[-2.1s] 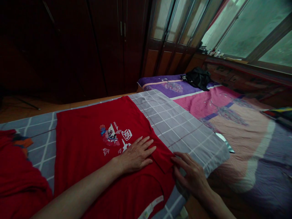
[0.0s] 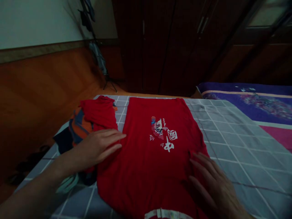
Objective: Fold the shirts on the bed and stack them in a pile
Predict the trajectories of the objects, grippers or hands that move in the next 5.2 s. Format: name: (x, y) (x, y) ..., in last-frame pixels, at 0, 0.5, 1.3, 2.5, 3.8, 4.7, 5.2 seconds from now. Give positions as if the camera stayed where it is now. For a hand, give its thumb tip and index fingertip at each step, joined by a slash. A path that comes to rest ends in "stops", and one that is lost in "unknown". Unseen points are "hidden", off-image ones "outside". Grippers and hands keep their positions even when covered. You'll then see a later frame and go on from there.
red T-shirt with white Chinese characters: (155, 149) (155, 146) (162, 149) (164, 149) (163, 150) (166, 153) (168, 154)
left hand: (121, 145)/(127, 139) (108, 158)/(106, 151) (102, 163)/(99, 160) (135, 170)/(135, 151) (119, 206)/(137, 201) (115, 191)/(128, 194) unknown
right hand: (189, 177)/(187, 164) (158, 172)/(154, 152) (158, 178)/(151, 160) unknown

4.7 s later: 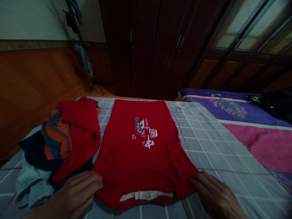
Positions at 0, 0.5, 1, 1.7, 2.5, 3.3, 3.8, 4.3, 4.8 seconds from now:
red T-shirt with white Chinese characters: (141, 146) (142, 146) (142, 147) (140, 137) stops

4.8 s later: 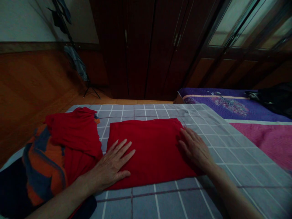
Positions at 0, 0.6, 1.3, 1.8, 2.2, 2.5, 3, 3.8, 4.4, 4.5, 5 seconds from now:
red T-shirt with white Chinese characters: (150, 152) (151, 149) (152, 150) (154, 149) (145, 149) (132, 140) (126, 147) (126, 150) (127, 151) (126, 151) (129, 153)
left hand: (129, 171)/(135, 151) (128, 163)/(131, 144) (130, 154)/(132, 135) (134, 167)/(139, 145) (118, 142)/(124, 135) (104, 132)/(114, 132) (108, 143)/(110, 127) (110, 147)/(111, 134) (108, 149)/(109, 133) (114, 147)/(117, 131) (154, 145)/(154, 130)
right hand: (181, 141)/(180, 131) (129, 153)/(129, 137) (197, 155)/(199, 153) (197, 155)/(202, 163) (182, 137)/(183, 136) (117, 155)/(114, 155) (108, 186)/(99, 173) (157, 176)/(146, 165) (156, 182)/(147, 174) (148, 183)/(142, 173) outside/(127, 175)

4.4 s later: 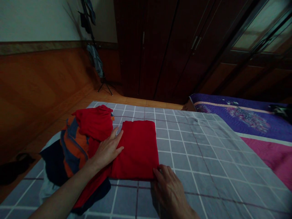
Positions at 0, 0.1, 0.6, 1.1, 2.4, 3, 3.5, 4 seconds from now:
red T-shirt with white Chinese characters: (137, 149) (137, 149) (138, 151) (138, 149) (135, 149) (136, 149) (152, 159) (226, 156)
left hand: (122, 145)/(123, 131) (128, 144)/(131, 131) (161, 148)/(162, 134) (152, 133)/(151, 123) (126, 140)/(121, 130) (127, 145)/(122, 137) (138, 154)/(138, 150) (210, 138)/(210, 131)
right hand: (160, 181)/(153, 172) (153, 180)/(149, 170) (136, 204)/(136, 169) (137, 203)/(136, 168) (151, 199)/(145, 175) (154, 173)/(156, 172) (184, 172)/(185, 174) outside

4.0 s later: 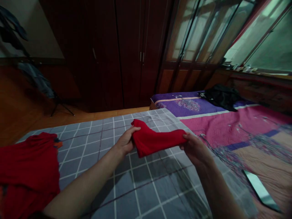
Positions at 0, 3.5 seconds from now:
red T-shirt with white Chinese characters: (154, 139) (146, 147)
red T-shirt with cartoon eyes: (30, 170) (69, 166)
left hand: (141, 129)/(142, 124) (55, 176)/(60, 165)
right hand: (183, 136)/(183, 136) (144, 146)/(146, 140)

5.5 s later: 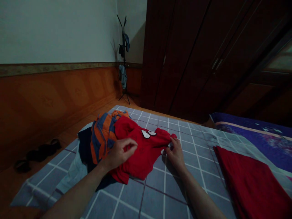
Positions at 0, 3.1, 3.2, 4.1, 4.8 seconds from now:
red T-shirt with cartoon eyes: (141, 146) hidden (166, 178) (165, 166) (164, 159)

